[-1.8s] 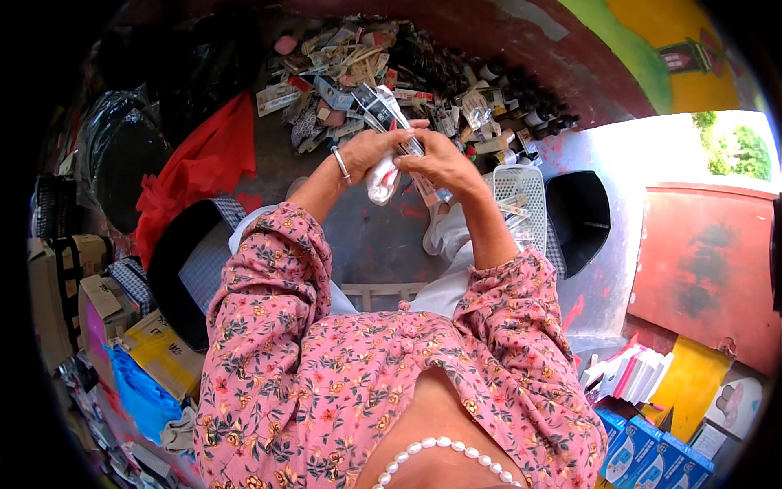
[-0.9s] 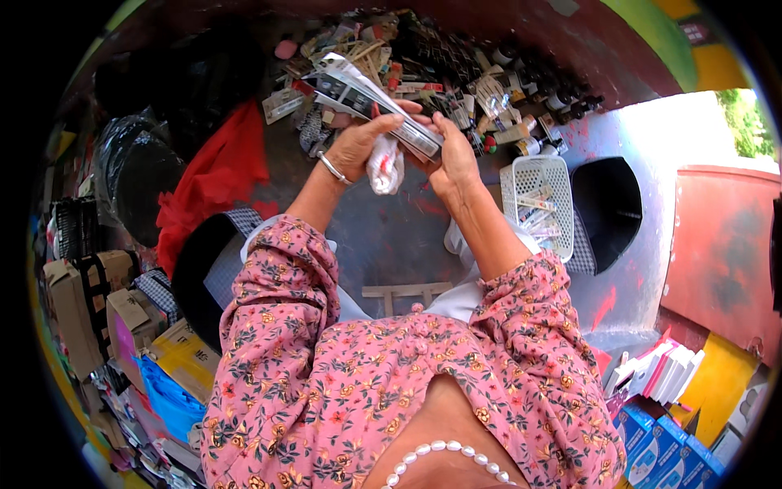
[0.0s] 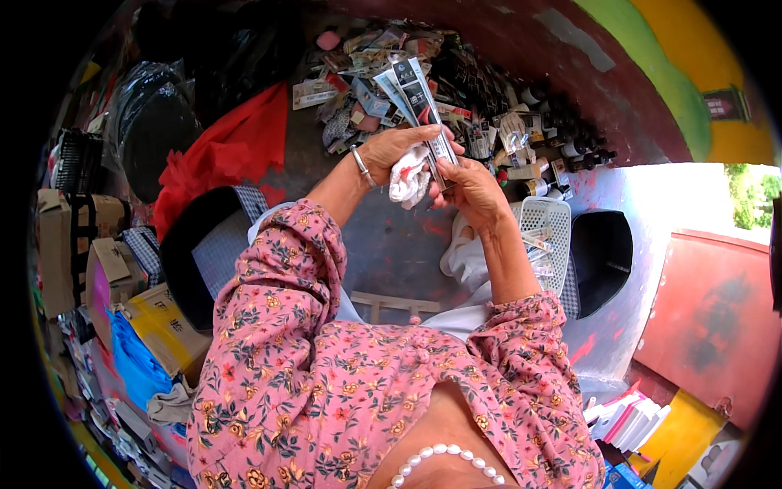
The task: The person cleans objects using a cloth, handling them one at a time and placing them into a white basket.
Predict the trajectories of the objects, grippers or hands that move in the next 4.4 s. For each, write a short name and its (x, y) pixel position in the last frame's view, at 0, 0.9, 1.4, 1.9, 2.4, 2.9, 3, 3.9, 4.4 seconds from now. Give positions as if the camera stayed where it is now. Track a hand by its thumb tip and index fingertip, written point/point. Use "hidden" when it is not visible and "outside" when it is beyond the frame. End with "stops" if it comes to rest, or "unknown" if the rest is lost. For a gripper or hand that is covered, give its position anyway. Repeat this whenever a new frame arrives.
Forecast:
crumpled white cloth: (409, 177) (425, 179) (493, 122) (488, 124) (500, 135) (415, 158) (412, 176) (478, 195) (494, 186)
bundle of slim white, blue and black cosmetic packets: (420, 116) (405, 111) (446, 166) (444, 169) (437, 150) (429, 139) (429, 136) (454, 173) (449, 172)
left hand: (439, 127)/(452, 138) (415, 113)/(428, 120) (459, 181)/(455, 188) (457, 188)/(450, 194) (440, 136)/(457, 156) (421, 116)/(446, 143) (429, 127)/(443, 146) (457, 196)/(458, 197) (450, 176)/(467, 169)
right hand: (442, 158)/(431, 168) (435, 194)/(435, 172) (497, 138)/(501, 123) (493, 141)/(491, 129) (506, 137)/(511, 124) (424, 186)/(416, 181) (427, 196)/(420, 189) (472, 151)/(463, 150) (487, 144)/(484, 153)

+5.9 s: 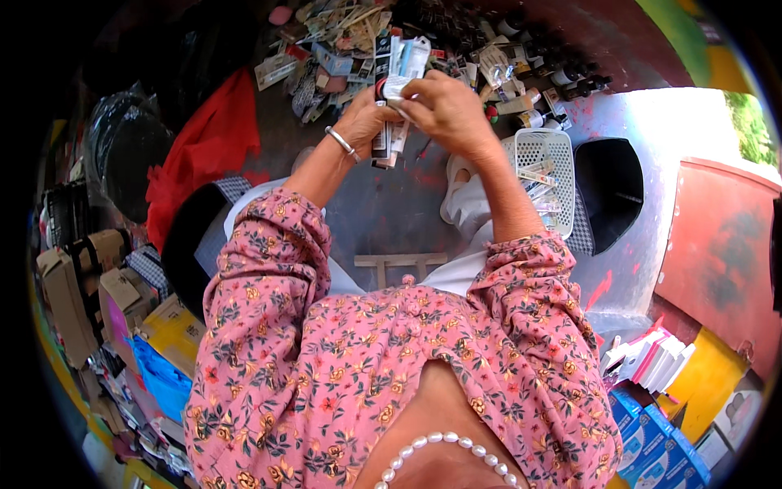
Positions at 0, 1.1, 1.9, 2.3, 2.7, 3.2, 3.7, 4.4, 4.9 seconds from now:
crumpled white cloth: (397, 88) (448, 121) (409, 174) (407, 175) (452, 66) (518, 95) (407, 178) (416, 179) (412, 186)
bundle of slim white, blue and black cosmetic packets: (396, 104) (338, 71) (365, 65) (368, 66) (390, 94) (391, 100) (354, 82) (372, 79) (374, 79)
left hand: (407, 113)/(409, 90) (343, 54)/(347, 55) (358, 81)/(396, 45) (383, 67)/(395, 60) (403, 101)/(415, 88) (407, 103)/(415, 95) (355, 70)/(378, 67) (380, 92)/(415, 60) (389, 90)/(412, 64)
right hand: (404, 102)/(411, 97) (451, 102)/(453, 94) (395, 122)/(394, 146) (390, 127)/(400, 149) (444, 64)/(454, 55) (536, 67)/(525, 74) (379, 117)/(373, 148) (393, 121)/(381, 143) (389, 124)/(385, 152)

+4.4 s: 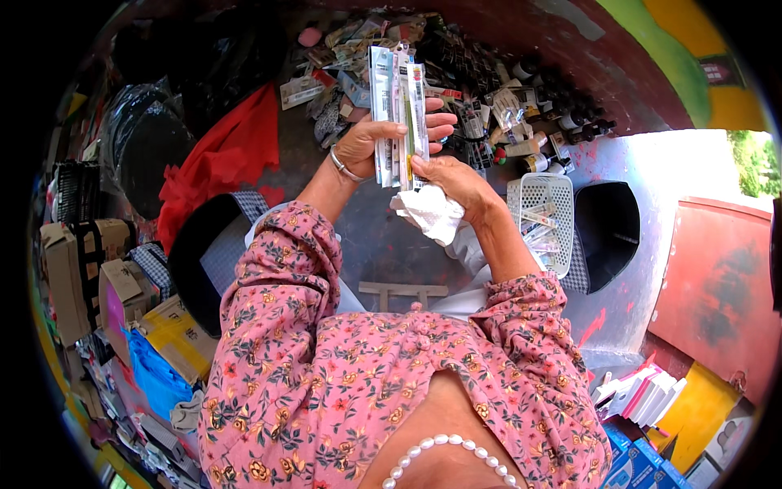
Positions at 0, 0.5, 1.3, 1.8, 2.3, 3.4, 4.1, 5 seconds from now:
crumpled white cloth: (429, 211) (425, 218) (443, 115) (427, 157) (495, 162) (467, 180) (479, 176) (443, 130)
bundle of slim white, blue and black cosmetic packets: (398, 117) (399, 117) (419, 160) (408, 136) (391, 117) (428, 154) (427, 150) (416, 143)
left hand: (407, 131)/(437, 103) (414, 130)/(434, 106) (435, 164)/(447, 159) (418, 137)/(425, 121) (404, 118)/(417, 95) (425, 157)/(436, 148) (436, 162)/(448, 141) (427, 149)/(432, 132)
right hand: (413, 158)/(400, 176) (409, 159)/(402, 184) (449, 117)/(453, 112) (431, 134)/(436, 126) (496, 130)/(498, 146) (455, 146)/(457, 146) (469, 136)/(473, 136) (440, 122)/(449, 107)

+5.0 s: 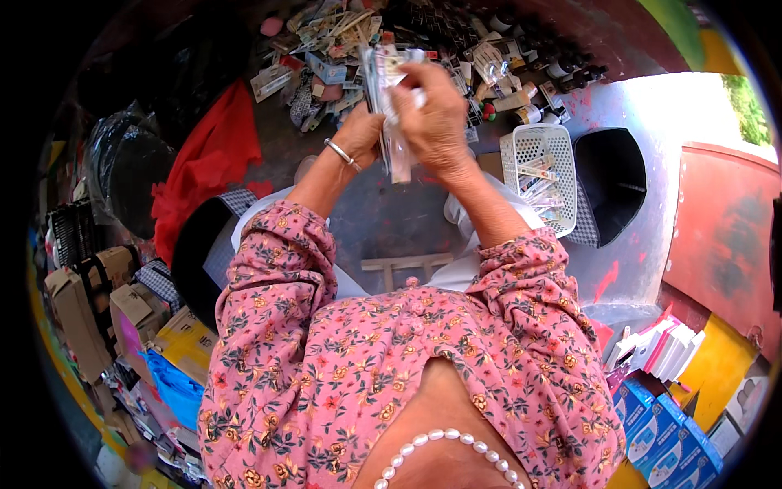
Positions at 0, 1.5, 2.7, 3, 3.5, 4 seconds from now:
crumpled white cloth: (409, 94) (438, 148) (430, 116) (575, 127) (523, 165) (518, 170)
bundle of slim white, blue and black cosmetic packets: (387, 112) (403, 124) (438, 84) (595, 126) (528, 168) (524, 181)
left hand: (400, 116)/(404, 98) (417, 142)/(424, 134) (385, 96)/(411, 114) (399, 98)/(420, 117) (392, 129)/(401, 136) (399, 140)/(404, 146)
right hand: (404, 86)/(411, 68) (410, 114)/(418, 109) (436, 72)/(443, 73) (578, 98)/(574, 100) (529, 149)/(537, 152) (534, 153)/(540, 157)

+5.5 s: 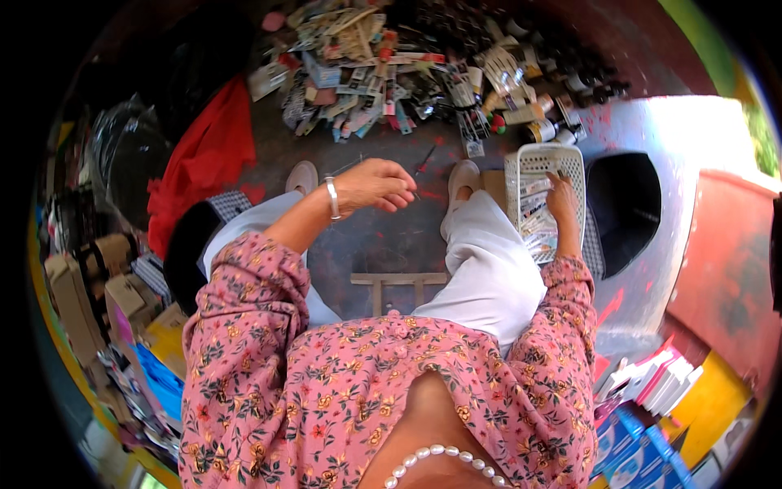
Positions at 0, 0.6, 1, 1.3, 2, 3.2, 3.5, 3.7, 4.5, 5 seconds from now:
crumpled white cloth: hidden hidden (304, 99) (274, 109) (265, 130) (287, 128) (310, 135) (331, 150) (328, 140) (324, 167)
bundle of slim black, pink and blue cosmetic packets: hidden hidden hidden hidden (390, 89) (378, 95) (343, 84) (353, 103) (367, 111) (364, 135)
left hand: (409, 183)/(412, 187) (355, 87)/(384, 96) (294, 75)/(301, 76) (259, 88)/(267, 83) (253, 104)/(263, 97) (282, 98)/(291, 90) (325, 94)/(331, 103) (349, 115)/(353, 123) (341, 98)/(355, 105) (353, 133)/(375, 128)
right hand: (554, 189)/(550, 174) (344, 119)/(359, 95) (457, 90)/(450, 94) (415, 104)/(414, 111) (383, 96)/(388, 100) (367, 106)/(365, 99) (347, 104)/(340, 101) (363, 131)/(363, 131) (394, 100)/(382, 115) (389, 70)/(363, 77)

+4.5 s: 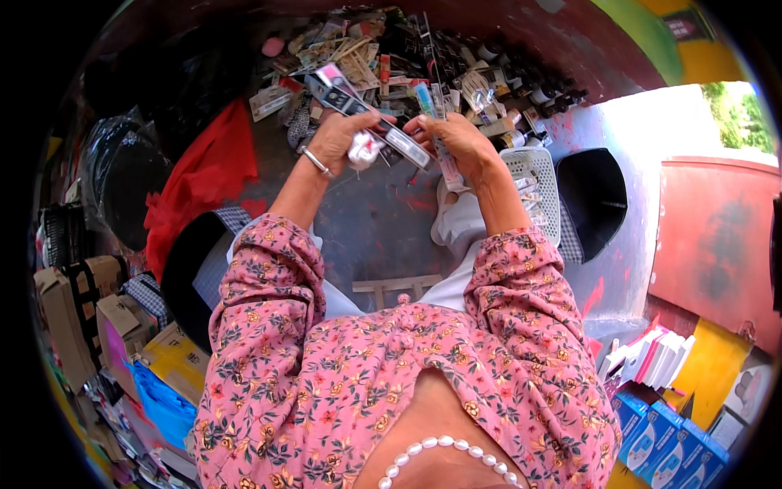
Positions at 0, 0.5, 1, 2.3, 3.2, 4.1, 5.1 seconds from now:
crumpled white cloth: (363, 149) (362, 172) (359, 171) (362, 142) (390, 124) (421, 95) (403, 124)
bundle of slim black, pink and blue cosmetic packets: (397, 126) (399, 145) (385, 149) (372, 118) (366, 142) (384, 147) (393, 146)
left hand: (377, 113)/(386, 120) (392, 143)/(406, 140) (385, 140)/(395, 142) (368, 103)/(383, 110) (367, 109)/(380, 115) (387, 175)/(402, 147) (407, 171)/(420, 140)
right hand: (422, 117)/(409, 130) (426, 92)/(397, 96) (428, 91)/(412, 106) (360, 158)/(368, 126) (399, 126)/(401, 110) (427, 105)/(433, 94) (400, 120)/(408, 114)

